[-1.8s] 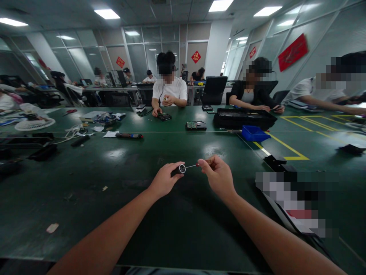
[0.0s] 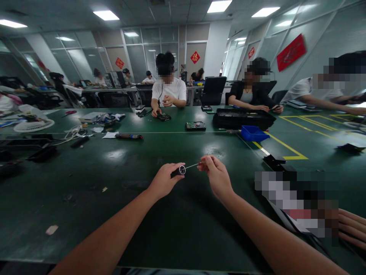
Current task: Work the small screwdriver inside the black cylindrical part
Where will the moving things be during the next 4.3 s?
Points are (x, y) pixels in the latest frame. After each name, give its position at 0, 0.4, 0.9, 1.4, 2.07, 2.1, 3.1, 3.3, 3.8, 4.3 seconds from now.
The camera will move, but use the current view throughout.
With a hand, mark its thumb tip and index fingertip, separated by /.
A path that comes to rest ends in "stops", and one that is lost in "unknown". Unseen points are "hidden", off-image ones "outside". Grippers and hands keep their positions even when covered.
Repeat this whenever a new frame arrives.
right hand: (206, 155)/(201, 160) (207, 154)/(204, 160) (205, 156)/(201, 160) (200, 161)/(198, 163) (201, 159)/(198, 161) (201, 159)/(199, 159) (206, 156)/(201, 159) (204, 156)/(200, 160) (201, 161)/(198, 160) (202, 160)/(198, 159)

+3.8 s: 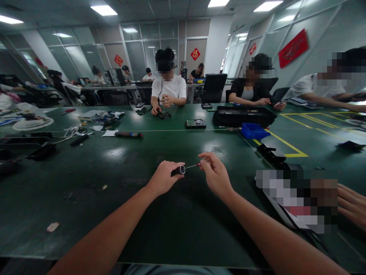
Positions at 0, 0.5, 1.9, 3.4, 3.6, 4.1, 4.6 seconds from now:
right hand: (201, 159)/(198, 158) (202, 158)/(198, 157) (201, 155)/(200, 161) (207, 152)/(203, 158) (206, 152)/(203, 158) (202, 156)/(199, 159) (204, 156)/(201, 160)

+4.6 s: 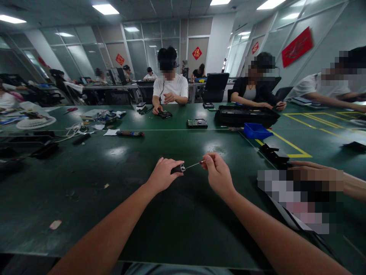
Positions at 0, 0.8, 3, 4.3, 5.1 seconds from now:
black cylindrical part with silver rim: (178, 169) (174, 162) hidden hidden hidden
left hand: (183, 173)/(184, 162) (178, 165)/(178, 155) unknown

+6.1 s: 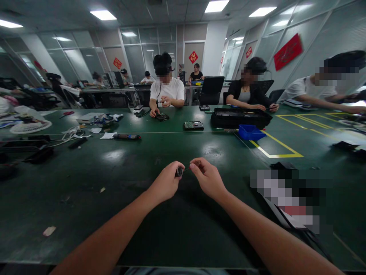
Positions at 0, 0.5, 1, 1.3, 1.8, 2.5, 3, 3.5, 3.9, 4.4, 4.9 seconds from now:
right hand: (191, 164)/(190, 165) (197, 159)/(195, 161) (193, 160)/(195, 167) (192, 162)/(194, 166) (195, 161)/(192, 165) (202, 154)/(198, 161) (202, 157)/(199, 160) (197, 158)/(197, 163) (194, 162)/(195, 164) (198, 160)/(193, 159) (199, 161)/(196, 160)

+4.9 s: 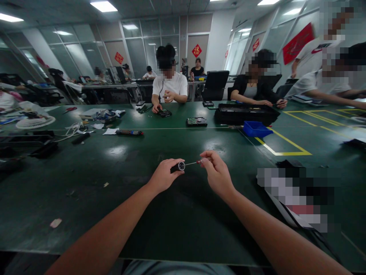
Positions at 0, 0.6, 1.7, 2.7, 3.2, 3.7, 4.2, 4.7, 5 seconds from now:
right hand: (203, 157)/(200, 157) (205, 153)/(201, 157) (199, 156)/(207, 167) (202, 157)/(196, 159) (202, 157)/(198, 155) (202, 155)/(199, 157) (206, 150)/(203, 157) (203, 153)/(201, 158) (199, 157)/(200, 161)

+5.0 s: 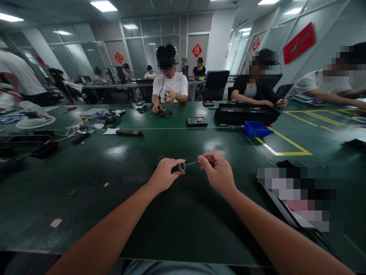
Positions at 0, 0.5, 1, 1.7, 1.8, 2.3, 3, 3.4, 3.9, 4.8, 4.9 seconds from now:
black cylindrical part with silver rim: (178, 167) (179, 167) (178, 167) (179, 166) (179, 166) (179, 167) (179, 167) (178, 167) (178, 167) (172, 160) (176, 165)
small round metal insert: hidden hidden hidden hidden hidden hidden hidden hidden (184, 167) (186, 176) (186, 176)
left hand: (184, 172)/(185, 161) (183, 172)/(185, 161) (183, 171)/(185, 161) (184, 171)/(186, 160) (184, 171)/(186, 160) (183, 171)/(185, 160) (183, 172)/(185, 161) (183, 172)/(185, 161) (182, 172)/(185, 162) (182, 160)/(181, 163) (185, 167)/(185, 167)
right hand: (199, 157)/(200, 161) (202, 157)/(197, 156) (203, 155)/(199, 157) (211, 149)/(206, 154) (207, 152)/(203, 155) (202, 157)/(200, 159) (200, 158)/(198, 160) (206, 155)/(203, 157) stops

